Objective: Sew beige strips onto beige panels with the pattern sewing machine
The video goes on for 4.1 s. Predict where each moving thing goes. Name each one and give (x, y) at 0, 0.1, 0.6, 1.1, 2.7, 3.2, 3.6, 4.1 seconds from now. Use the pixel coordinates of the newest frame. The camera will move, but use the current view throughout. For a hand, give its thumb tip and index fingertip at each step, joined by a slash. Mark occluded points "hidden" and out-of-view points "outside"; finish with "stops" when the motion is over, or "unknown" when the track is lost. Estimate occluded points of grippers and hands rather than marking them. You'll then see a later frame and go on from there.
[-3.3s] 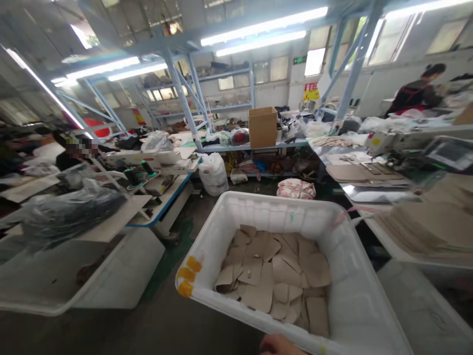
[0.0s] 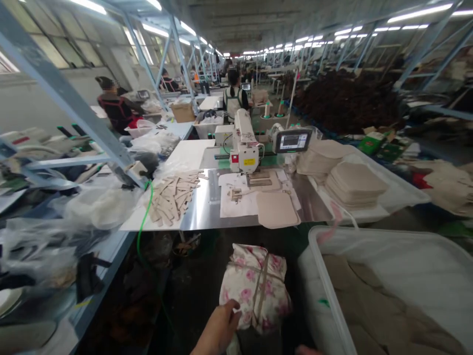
gold metal clasp: hidden hidden (286, 193) (286, 193) (286, 176) (275, 177) stops
left hand: (236, 312)/(239, 311) (246, 282)/(248, 283) (256, 211)/(254, 211) (243, 194)/(248, 193) unknown

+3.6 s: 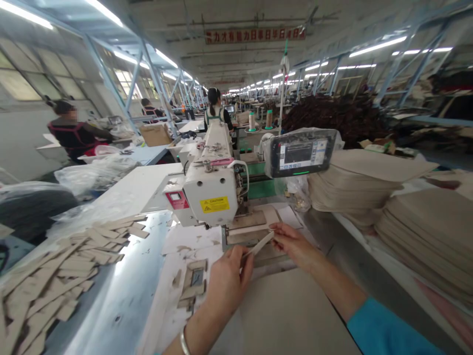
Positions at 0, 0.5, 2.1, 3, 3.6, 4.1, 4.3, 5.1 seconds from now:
beige strip: (259, 245) (260, 238) (256, 258) (249, 231) (246, 230) (247, 231) (248, 230) (252, 229)
gold metal clasp: (273, 232) (274, 232) (265, 255) hidden hidden hidden hidden (265, 225)
left hand: (247, 257)/(247, 261) (251, 253)/(251, 257) (252, 262)/(253, 262) (259, 264)/(246, 240) (255, 264)/(241, 238) (257, 259)/(240, 236) (258, 256)/(240, 233) (259, 252)/(251, 229)
right hand: (271, 235)/(271, 230) (275, 237)/(268, 226) (265, 249)/(260, 245) (256, 226)/(264, 226) (257, 225)/(264, 229) (255, 226)/(263, 230) (255, 227)/(262, 230) (260, 226)/(265, 226)

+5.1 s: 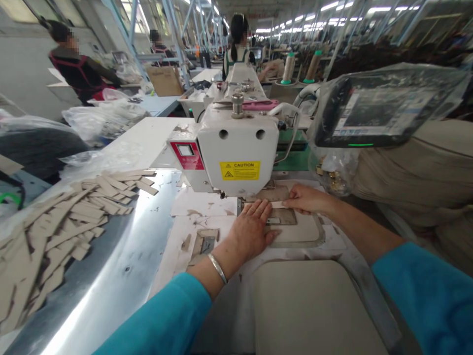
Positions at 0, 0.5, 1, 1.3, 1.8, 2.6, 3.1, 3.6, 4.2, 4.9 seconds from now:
beige strip: (273, 205) (275, 206) (273, 206) (276, 203) (276, 205) (266, 206) (271, 206) (270, 206) (255, 206) (224, 202)
left hand: (280, 233)/(272, 205) (278, 227)/(272, 206) (274, 227)/(266, 206) (274, 227)/(266, 206) (273, 227)/(267, 206) (286, 226)/(286, 208) (268, 226)/(258, 209) (265, 228)/(256, 214) (248, 228)/(240, 217) (219, 224)/(212, 216)
right hand: (282, 203)/(289, 204) (291, 205)/(299, 208) (287, 205)/(296, 208) (290, 200)/(295, 199) (291, 203)/(297, 200) (290, 205)/(295, 207) (291, 204)/(295, 207) (293, 206)/(296, 211) (279, 206)/(281, 211) unknown

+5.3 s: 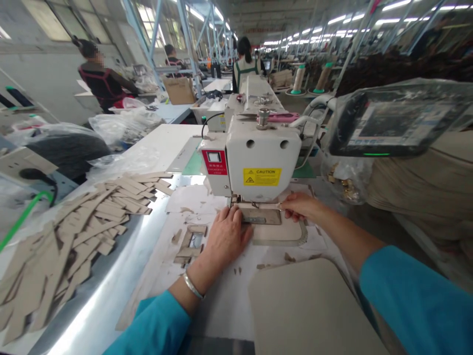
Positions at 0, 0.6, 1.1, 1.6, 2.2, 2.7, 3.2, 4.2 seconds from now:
beige panel: (266, 217) (266, 217) (292, 222) (329, 215) (395, 247) (377, 252) outside hidden
beige strip: (258, 205) (282, 206) (281, 211) (320, 205) (357, 229) (353, 239) outside hidden
gold metal clasp: hidden (308, 208) (327, 202) (350, 195) (407, 197) (386, 199) hidden hidden
left hand: (250, 228)/(244, 217) (265, 243)/(263, 222) (308, 299)/(298, 268) (306, 295)/(308, 277) (329, 252)/(317, 258) (334, 270)/(319, 277) (335, 315)/(327, 271) (334, 354)/(338, 319)
right hand: (280, 207)/(284, 210) (307, 207)/(310, 210) (306, 210)/(310, 212) (346, 199)/(350, 199) (408, 208)/(408, 200) (383, 205)/(381, 197) outside unknown

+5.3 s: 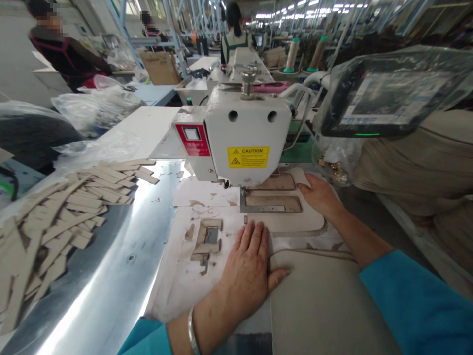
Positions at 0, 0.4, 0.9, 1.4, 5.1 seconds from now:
left hand: (288, 271)/(267, 230) (283, 269)/(269, 231) (286, 269)/(273, 231) (286, 266)/(273, 230) (212, 230)/(217, 222)
right hand: (299, 183)/(298, 176) (325, 245)/(310, 224) (314, 248)/(303, 226) (316, 246)/(308, 223) (329, 181)/(326, 183)

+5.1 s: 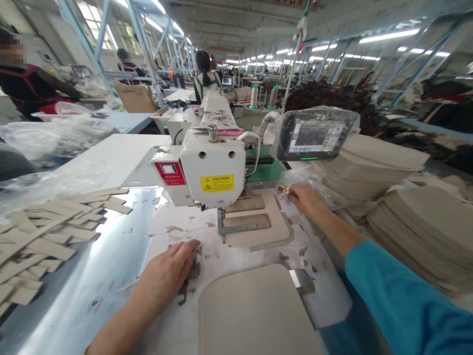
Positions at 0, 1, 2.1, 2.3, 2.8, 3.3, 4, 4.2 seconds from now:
beige strip: hidden (220, 247) (257, 220) (259, 221) (251, 213) stops
gold metal clasp: (287, 192) hidden (264, 218) (262, 218) hidden hidden hidden hidden
left hand: (192, 254)/(197, 245) (238, 242)/(238, 243) (254, 224)/(254, 222) (254, 221)/(255, 221) (266, 228)/(256, 207) (266, 228)/(254, 206) (255, 233)/(237, 213) (254, 233)/(241, 212)

